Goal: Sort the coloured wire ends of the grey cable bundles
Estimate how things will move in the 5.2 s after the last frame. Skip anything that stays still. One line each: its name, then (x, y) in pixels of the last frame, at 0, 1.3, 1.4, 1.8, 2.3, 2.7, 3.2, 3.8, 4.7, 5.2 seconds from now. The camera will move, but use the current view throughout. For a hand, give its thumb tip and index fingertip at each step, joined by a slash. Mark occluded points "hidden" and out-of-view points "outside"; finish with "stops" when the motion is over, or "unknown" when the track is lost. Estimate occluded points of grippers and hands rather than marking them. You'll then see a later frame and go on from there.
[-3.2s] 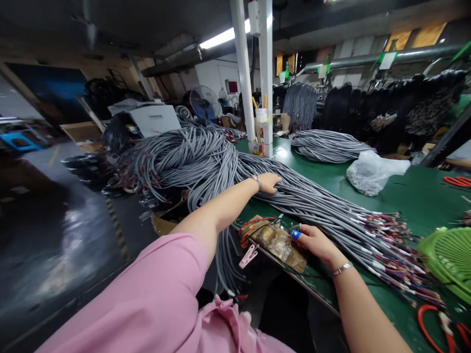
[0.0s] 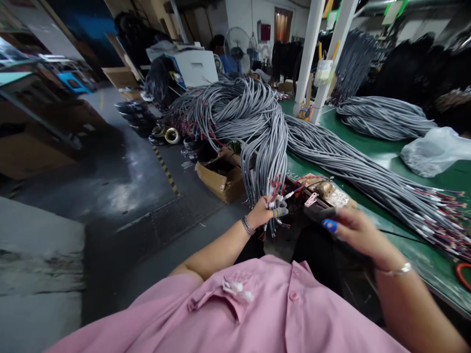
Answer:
bunch of grey cables with coloured wire ends: (274, 199) (256, 222) (260, 220) (273, 213) (280, 209) (282, 208) (280, 208) (285, 208) stops
left hand: (289, 211)/(284, 207) (276, 225)/(277, 217) unknown
right hand: (324, 226)/(322, 216) (293, 231)/(286, 223) (294, 232)/(288, 224) (285, 222)/(286, 217) (288, 226)/(288, 216) (286, 226)/(284, 230) (299, 219)/(294, 216) (300, 212)/(300, 215) (301, 211)/(298, 213) (303, 210)/(299, 209)

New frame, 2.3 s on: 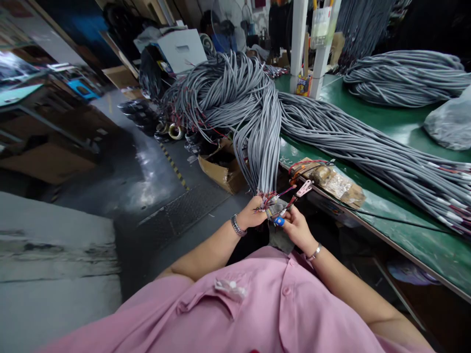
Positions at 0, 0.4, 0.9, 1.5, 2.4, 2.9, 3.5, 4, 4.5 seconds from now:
bunch of grey cables with coloured wire ends: (268, 201) (269, 200) (267, 200) (271, 200) (273, 198) (274, 200) (273, 195) (277, 190) (283, 189)
right hand: (276, 220)/(277, 208) (274, 220)/(274, 223) (288, 212)/(285, 207) (288, 204)/(289, 206) (289, 203)/(288, 204) (292, 201)/(289, 200) (306, 198)/(296, 201) (314, 186)/(303, 192) (313, 183)/(302, 187)

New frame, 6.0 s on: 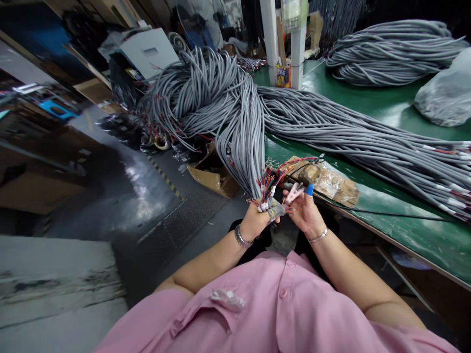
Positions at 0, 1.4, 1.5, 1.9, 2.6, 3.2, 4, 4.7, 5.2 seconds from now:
bunch of grey cables with coloured wire ends: (265, 201) (260, 204) (260, 204) (261, 202) (263, 203) (262, 209) (261, 210) (257, 208) (258, 207)
left hand: (285, 209)/(279, 218) (280, 209)/(278, 215) (280, 207)/(279, 214) (280, 205)/(279, 215) (281, 206)/(279, 213) (279, 212)/(278, 219) (279, 216)/(278, 222) (275, 211)/(276, 216) (275, 210)/(276, 216)
right hand: (308, 186)/(292, 191) (303, 187)/(292, 191) (301, 188)/(292, 190) (304, 189)/(293, 195) (299, 186)/(292, 190) (289, 213)/(286, 210) (281, 212)/(281, 214) (280, 211)/(282, 212) (283, 211)/(286, 212)

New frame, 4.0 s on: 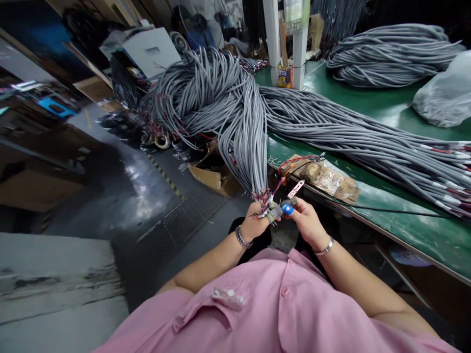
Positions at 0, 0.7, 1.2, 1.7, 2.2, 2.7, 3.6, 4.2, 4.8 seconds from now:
left hand: (282, 210)/(280, 217) (278, 206)/(279, 211) (278, 205)/(279, 212) (282, 209)/(279, 216) (281, 208)/(280, 215) (279, 208)/(278, 216) (285, 202)/(285, 211) (288, 203)/(287, 213) (284, 203)/(283, 214)
right hand: (284, 207)/(284, 209) (283, 206)/(284, 207) (286, 206)/(288, 207) (287, 203)/(286, 206) (283, 207)/(284, 206) (282, 208)/(284, 209) (304, 184)/(297, 192) (304, 180)/(293, 185) (305, 184)/(296, 186)

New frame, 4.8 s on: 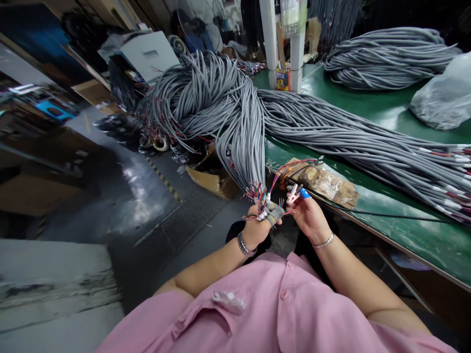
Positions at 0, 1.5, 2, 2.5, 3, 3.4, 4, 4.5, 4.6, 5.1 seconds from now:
left hand: (282, 210)/(281, 220) (281, 206)/(280, 216) (281, 207)/(282, 216) (277, 211)/(277, 216) (281, 219)/(278, 225) (279, 222)/(273, 227) (280, 225)/(277, 229) (276, 213)/(277, 218) stops
right hand: (303, 189)/(294, 192) (303, 189)/(293, 193) (299, 187)/(290, 193) (303, 199)/(288, 204) (283, 213)/(283, 215) (277, 221)/(275, 214) (278, 216)/(279, 216) (281, 211)/(282, 214) stops

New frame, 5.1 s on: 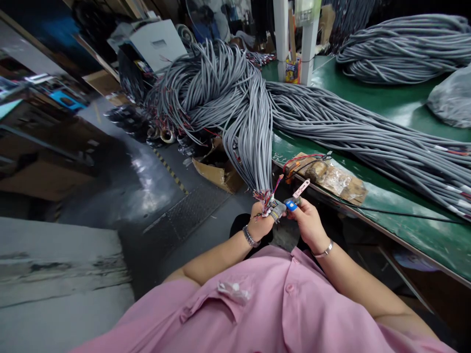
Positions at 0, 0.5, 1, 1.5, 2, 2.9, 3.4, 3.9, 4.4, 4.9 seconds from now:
bunch of grey cables with coloured wire ends: (268, 206) (271, 208) (266, 205) (267, 205) (268, 205) (271, 203) (267, 196) (275, 191) (277, 191) (274, 196)
left hand: (285, 206)/(285, 214) (285, 217)/(280, 221) (283, 209)/(282, 215) (284, 209)/(284, 215) (286, 212)/(282, 217) (286, 216)/(280, 220) (287, 208)/(283, 212) (295, 204)/(291, 208) stops
right hand: (287, 203)/(288, 205) (281, 206)/(282, 207) (284, 204)/(285, 204) (286, 204)/(286, 204) (288, 205)/(285, 199) (283, 202)/(282, 194) (307, 190)/(298, 193) (312, 182)/(299, 186) (317, 181)/(298, 187) (311, 184)/(299, 190)

